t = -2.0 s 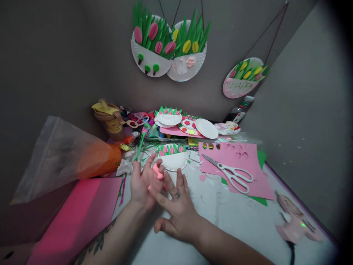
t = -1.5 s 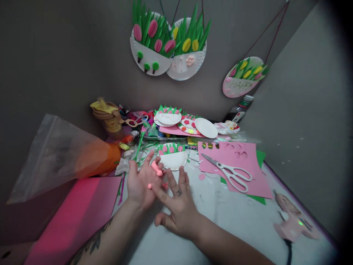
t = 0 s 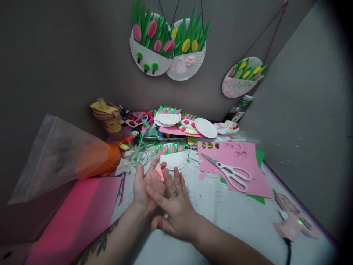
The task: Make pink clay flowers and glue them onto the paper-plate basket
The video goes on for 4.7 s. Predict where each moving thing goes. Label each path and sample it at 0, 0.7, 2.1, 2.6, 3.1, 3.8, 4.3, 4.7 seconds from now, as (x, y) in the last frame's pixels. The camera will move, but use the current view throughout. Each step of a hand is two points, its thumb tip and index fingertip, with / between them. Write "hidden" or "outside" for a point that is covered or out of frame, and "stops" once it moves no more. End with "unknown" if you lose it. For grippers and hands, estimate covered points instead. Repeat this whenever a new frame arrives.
small pink clay ball: hidden (150, 186) (148, 187) (156, 191) (160, 193) (173, 184) (170, 185) (169, 184)
left hand: (139, 161)/(157, 156) (140, 161)/(159, 156) (138, 159)/(157, 155) (140, 160)/(161, 154) (139, 160)/(160, 155) (163, 185)/(162, 177) (165, 193)/(165, 185) (164, 191)/(165, 185)

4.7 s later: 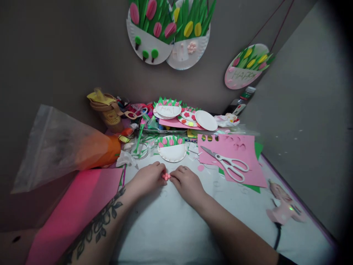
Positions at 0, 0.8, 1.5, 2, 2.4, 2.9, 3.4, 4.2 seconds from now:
pink clay lump: hidden hidden (170, 172) (170, 169) (167, 169) (164, 168) (164, 173) (168, 170)
small pink clay ball: hidden hidden hidden hidden (179, 170) (185, 166) (175, 175) (179, 178)
left hand: (164, 182)/(165, 177) (160, 173)/(166, 163) (176, 179)/(173, 149) (176, 172)/(174, 171) (175, 170)/(171, 177) (174, 171)/(176, 161) (173, 163)/(175, 164) (158, 154)/(173, 153)
right hand: (171, 177)/(170, 178) (171, 176)/(167, 176) (175, 174)/(169, 169) (177, 172)/(173, 170) (182, 170)/(181, 166) (186, 168)/(184, 165) (179, 177)/(175, 174) (179, 177)/(175, 175)

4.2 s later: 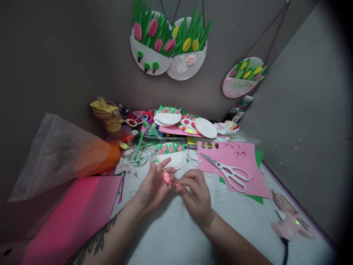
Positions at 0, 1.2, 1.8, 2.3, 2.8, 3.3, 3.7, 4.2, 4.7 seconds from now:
pink clay lump: (167, 178) (159, 169) (156, 167) (163, 173) (157, 169) (161, 170) (158, 169) (157, 167) (163, 173)
small pink clay ball: (178, 187) (155, 183) (153, 180) (151, 183) (150, 186) (154, 183) (149, 187) (150, 187) (154, 184)
left hand: (157, 162)/(173, 160) (136, 158)/(154, 153) (134, 158)/(152, 152) (136, 158)/(155, 152) (136, 158)/(155, 151) (137, 158)/(156, 151) (135, 158)/(155, 152) (135, 158)/(154, 153) (138, 159)/(157, 155)
right hand: (178, 186)/(174, 184) (154, 209)/(154, 181) (153, 208)/(152, 180) (153, 212)/(153, 179) (152, 216)/(150, 184) (153, 211)/(152, 182) (152, 218)/(151, 184) (150, 221)/(149, 187) (151, 218)/(152, 183)

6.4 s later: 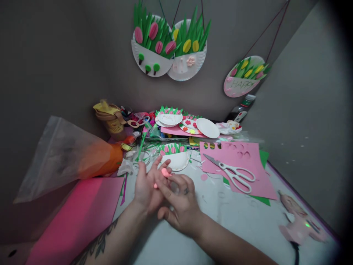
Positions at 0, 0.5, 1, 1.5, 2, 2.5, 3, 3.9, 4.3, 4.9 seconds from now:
pink clay lump: (165, 173) (167, 175) (164, 172) (161, 169) (163, 171) (166, 174) (158, 169) hidden hidden hidden
small pink clay ball: (156, 186) (153, 187) (150, 189) (150, 187) (152, 184) (155, 186) (171, 187) stops
left hand: (141, 159)/(160, 155) (142, 159)/(161, 156) (142, 159)/(161, 155) (140, 158)/(159, 154) (141, 158)/(160, 155) (143, 159)/(164, 156) (145, 155)/(159, 153) (167, 188)/(166, 186) stops
right hand: (155, 224)/(154, 185) (151, 228)/(153, 188) (150, 225)/(152, 188) (149, 221)/(151, 185) (152, 220)/(153, 184) (159, 207)/(155, 184) (174, 188)/(170, 183) (171, 191)/(174, 193) (170, 191)/(174, 191) (172, 189)/(173, 190)

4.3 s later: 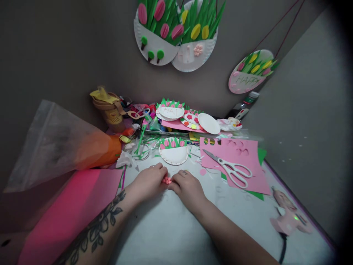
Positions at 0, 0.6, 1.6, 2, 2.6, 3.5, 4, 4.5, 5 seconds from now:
pink clay lump: hidden hidden hidden (159, 165) (179, 174) (177, 174) (176, 172) (171, 172) (167, 168)
pink clay flower: (167, 180) (168, 180) (163, 174) (165, 176) (165, 176) hidden hidden hidden hidden
left hand: (166, 182)/(165, 180) (166, 182)/(166, 180) (163, 176)/(164, 175) (168, 170)/(168, 158) (180, 172)/(177, 172) (181, 180)/(174, 165) (180, 175)/(173, 162) (181, 174)/(174, 164) (172, 164)/(171, 159)
right hand: (169, 184)/(172, 184) (171, 182)/(171, 184) (173, 181)/(171, 178) (177, 176)/(174, 173) (183, 178)/(179, 174) (183, 176)/(179, 171) (183, 175)/(178, 171) (182, 176)/(177, 173) (191, 172)/(188, 168)

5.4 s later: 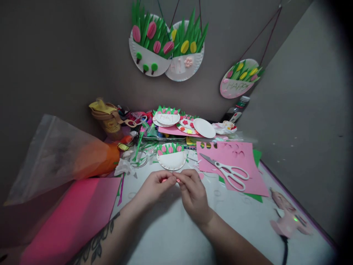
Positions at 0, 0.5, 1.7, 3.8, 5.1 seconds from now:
pink clay lump: (164, 180) (172, 177) (161, 167) (171, 180) (163, 169)
tiny pink clay piece: (178, 180) (164, 191) (159, 183) hidden hidden
left hand: (180, 178)/(177, 187) (152, 159)/(171, 162) (136, 158)/(158, 153) unknown
right hand: (183, 182)/(173, 174) (170, 189)/(165, 186) (174, 194)/(159, 181) (180, 179)/(177, 179) (159, 215)/(154, 185)

